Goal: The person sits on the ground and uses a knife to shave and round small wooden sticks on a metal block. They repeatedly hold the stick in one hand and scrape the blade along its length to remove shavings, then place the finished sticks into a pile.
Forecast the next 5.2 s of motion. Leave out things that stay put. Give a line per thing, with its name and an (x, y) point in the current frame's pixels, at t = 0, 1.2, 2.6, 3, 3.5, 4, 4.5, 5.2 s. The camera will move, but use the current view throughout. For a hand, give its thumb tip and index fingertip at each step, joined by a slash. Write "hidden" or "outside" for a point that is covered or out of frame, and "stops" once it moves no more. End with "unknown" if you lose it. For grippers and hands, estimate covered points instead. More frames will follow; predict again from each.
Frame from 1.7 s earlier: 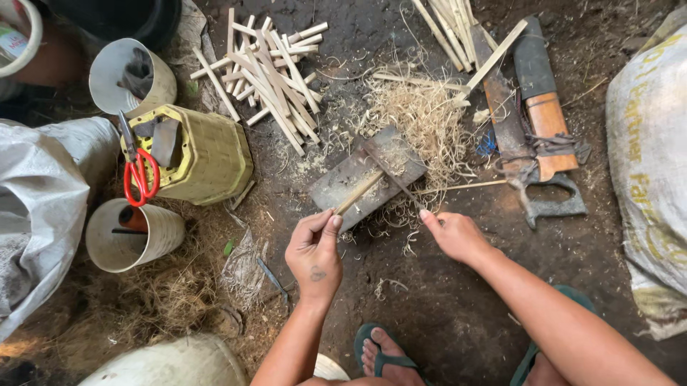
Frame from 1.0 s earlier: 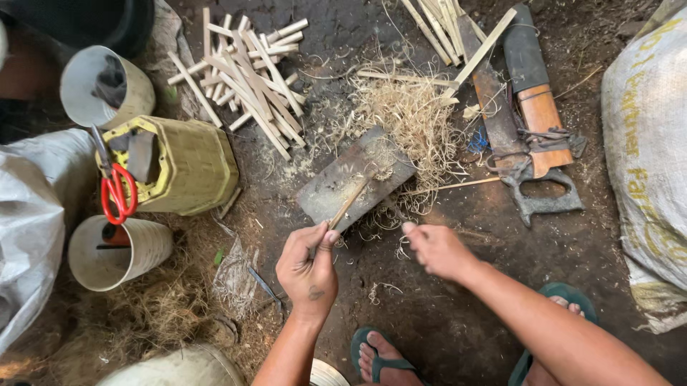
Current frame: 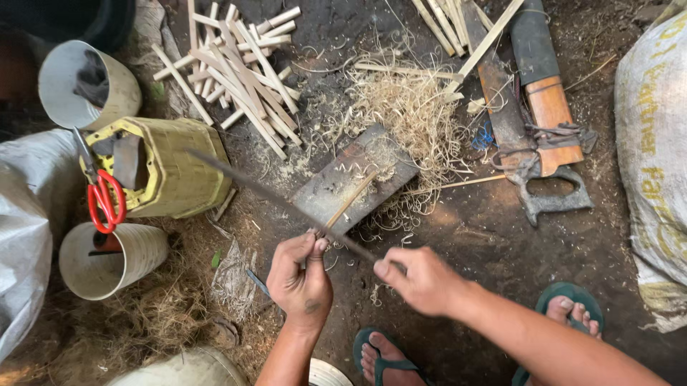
long knife with wooden handle: (306, 218) (381, 186) (342, 203) (382, 162) (351, 214) (387, 160) (399, 181) (399, 181)
pale wooden stick: (349, 203) (351, 210) (329, 219) (297, 219) (351, 212) (321, 215) (390, 196) (394, 208)
left hand: (319, 240)/(315, 243) (340, 248)/(339, 250) (290, 258)/(291, 251) (242, 273)/(248, 258) (334, 258)/(338, 244) (295, 270)/(308, 255) (375, 267)/(381, 250) (370, 273)/(381, 265)
right hand: (383, 263)/(391, 274) (408, 224)/(420, 252) (388, 241)/(410, 243) (420, 211)/(440, 225) (400, 253)/(421, 250) (425, 206)/(446, 209) (380, 223)/(376, 219) (489, 122)/(498, 90)

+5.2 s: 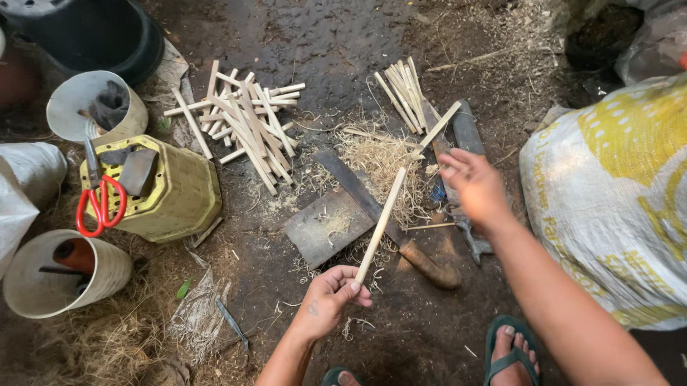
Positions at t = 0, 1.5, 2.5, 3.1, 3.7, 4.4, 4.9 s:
flat pale wooden stick: (438, 127) (438, 127) (438, 127) (438, 127) (436, 120) (379, 164) (310, 216)
left hand: (358, 281)/(365, 276) (325, 264)/(308, 232) (327, 263)/(310, 235) (326, 264)/(310, 234) (321, 261)/(309, 236) (347, 195)/(324, 171) (295, 208)/(291, 199)
right hand: (448, 169)/(453, 152) (432, 152)/(431, 162) (424, 148)/(426, 156) (412, 150)/(416, 161) (422, 148)/(422, 155) (424, 200)/(428, 189) (432, 176)/(446, 151)

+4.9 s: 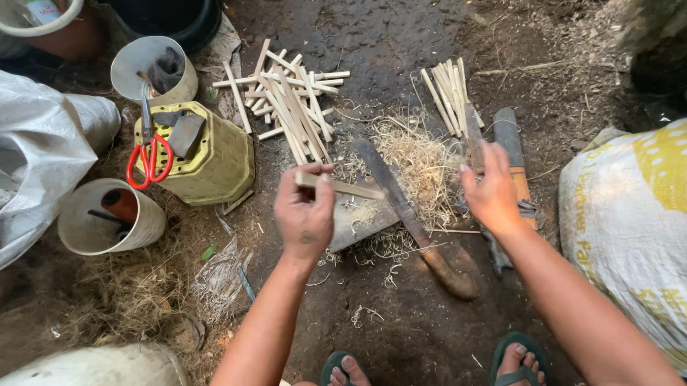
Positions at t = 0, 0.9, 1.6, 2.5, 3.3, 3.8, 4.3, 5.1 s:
long knife with wooden handle: (409, 218) (395, 183) (384, 207) (379, 176) (380, 203) (380, 199) (336, 189) (330, 194)
flat pale wooden stick: (341, 187) (367, 191) (363, 183) (365, 184) (353, 193) (365, 190) (394, 176) (397, 171)
left hand: (326, 179)/(323, 170) (346, 195)/(349, 192) (351, 192)/(355, 187) (355, 189)/(357, 188) (352, 193)/(354, 191) (340, 199)/(342, 195) (352, 204)/(352, 206) (352, 205)/(351, 208)
right hand: (466, 169)/(485, 146) (395, 253)/(396, 250) (390, 231)/(389, 246) (403, 220)/(399, 241) (389, 237)/(389, 257) (395, 240)/(398, 257) (391, 238)/(396, 254) (396, 242)/(401, 255)

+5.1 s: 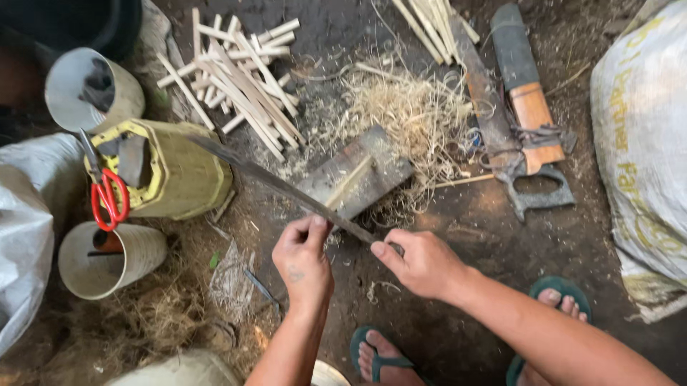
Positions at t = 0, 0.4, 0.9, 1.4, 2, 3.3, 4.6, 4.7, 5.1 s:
long knife with wooden handle: (306, 200) (326, 199) (343, 188) (340, 189) (335, 201) (394, 183) (394, 182) (398, 178) (318, 203)
flat pale wooden stick: (347, 184) (349, 183) (347, 181) (343, 185) (356, 189) (351, 186) (355, 190) (356, 188) (361, 190)
left hand: (321, 219)/(324, 219) (324, 215)/(326, 219) (324, 219)/(327, 220) (324, 218)/(326, 213) (339, 221)/(338, 218) (330, 215)/(329, 211) (334, 217)/(327, 209) (336, 219)/(333, 215) (339, 233)/(344, 226)
right hand: (384, 245)/(397, 252) (396, 242)/(410, 249) (405, 236)/(418, 246) (401, 238)/(409, 246) (399, 240)/(406, 248) (414, 208)/(425, 233) (425, 211)/(437, 234) (426, 212)/(438, 237) (390, 248)/(404, 260)

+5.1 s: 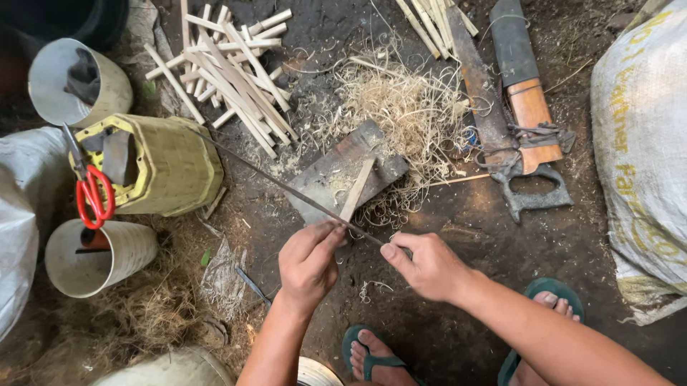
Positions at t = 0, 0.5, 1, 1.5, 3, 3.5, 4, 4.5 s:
long knife with wooden handle: (311, 202) (346, 217) (375, 184) (388, 172) (365, 196) (377, 197) (372, 201) (360, 187)
flat pale wooden stick: (356, 190) (355, 191) (352, 197) (350, 184) (347, 194) (345, 186) (343, 194) (344, 183)
left hand: (333, 234)/(339, 228) (332, 230)/(334, 227) (330, 229)/(327, 229) (327, 227)/(326, 225) (322, 225)/(320, 223) (320, 221)/(313, 212) stops
right hand: (386, 249)/(400, 261) (391, 246)/(398, 254) (405, 221)/(412, 233) (414, 207)/(426, 227) (400, 230)/(413, 243) (404, 229)/(416, 245) (401, 231)/(413, 238) (402, 228)/(417, 243)

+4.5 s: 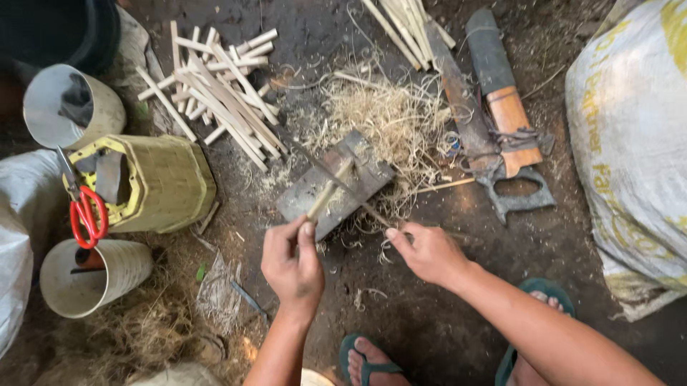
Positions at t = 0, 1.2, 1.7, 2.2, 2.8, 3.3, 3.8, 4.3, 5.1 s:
long knife with wooden handle: (349, 193) (343, 203) (315, 209) (369, 203) (293, 211) (326, 187) (342, 210) stops
flat pale wooden stick: (328, 191) (314, 206) (311, 201) (322, 207) (332, 193) (326, 197) (328, 202) (327, 197) (322, 193)
left hand: (307, 224)/(304, 219) (283, 229)/(288, 234) (279, 228)/(281, 229) (309, 229)/(306, 227) (318, 236)/(309, 230) (314, 237)/(306, 230) (318, 237)/(310, 231) (310, 234)/(301, 233) (304, 229)/(300, 232)
right hand: (391, 231)/(408, 245) (379, 232)/(397, 243) (378, 250)/(390, 258) (392, 234)/(400, 249) (366, 253)/(382, 253) (378, 231)/(393, 240) (379, 236)/(391, 243) (374, 245)/(386, 256) (376, 231)/(387, 239)

